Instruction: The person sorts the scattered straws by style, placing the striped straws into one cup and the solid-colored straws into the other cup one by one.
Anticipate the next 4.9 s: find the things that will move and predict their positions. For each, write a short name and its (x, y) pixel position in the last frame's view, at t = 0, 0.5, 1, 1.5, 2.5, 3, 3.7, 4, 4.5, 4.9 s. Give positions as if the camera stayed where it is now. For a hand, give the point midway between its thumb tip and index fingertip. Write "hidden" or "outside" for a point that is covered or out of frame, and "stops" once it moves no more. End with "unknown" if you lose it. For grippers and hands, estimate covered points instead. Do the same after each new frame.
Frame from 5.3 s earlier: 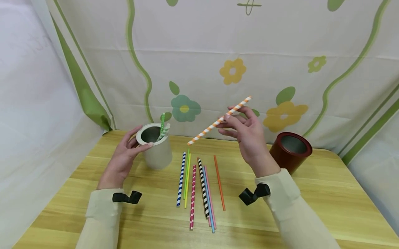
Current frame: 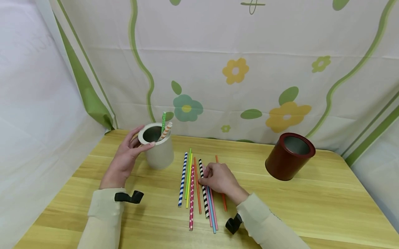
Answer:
black and white striped straw: (204, 188) (204, 187) (202, 187) (202, 186) (204, 186) (204, 183) (213, 156) (214, 144) (211, 138) (204, 131)
right hand: (202, 182) (201, 183) (200, 183) (199, 183) (201, 180) (201, 174) (215, 148) (220, 141) (218, 137) (209, 130)

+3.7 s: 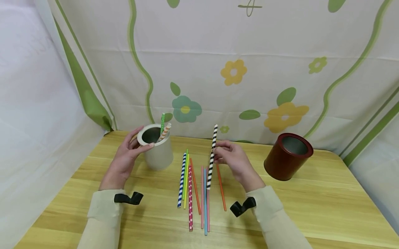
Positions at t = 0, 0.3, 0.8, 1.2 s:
black and white striped straw: (212, 156) (213, 144) (210, 138) (203, 131)
right hand: (213, 149) (218, 142) (217, 137) (207, 130)

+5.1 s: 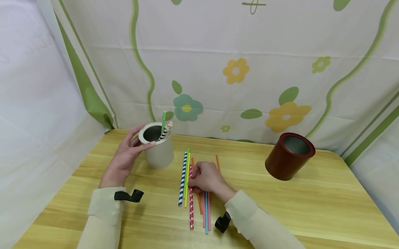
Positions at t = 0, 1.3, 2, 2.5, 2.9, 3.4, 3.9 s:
pink straw with white dots: (191, 196) (193, 195) (195, 193) (199, 176) (200, 167) (198, 142) (185, 128)
right hand: (190, 183) (189, 184) (193, 177) (199, 161) (204, 152) (208, 138) (195, 124)

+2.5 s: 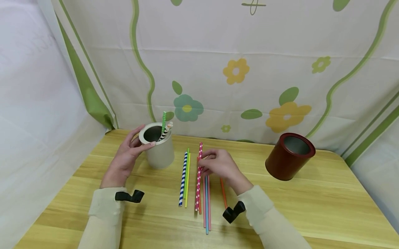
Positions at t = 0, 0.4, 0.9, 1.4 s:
pink straw with white dots: (199, 176) (200, 167) (199, 142) (185, 128)
right hand: (199, 161) (204, 153) (208, 138) (195, 124)

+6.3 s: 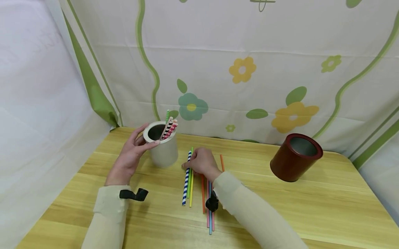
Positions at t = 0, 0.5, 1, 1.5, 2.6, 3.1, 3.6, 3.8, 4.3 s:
blue and white striped straw: (187, 178) (187, 178) (187, 177) (189, 173) (200, 159) (198, 152) (197, 142) (195, 135) (191, 121)
right hand: (186, 166) (187, 170) (187, 169) (189, 164) (198, 147) (198, 138) (199, 129) (200, 124) (198, 115)

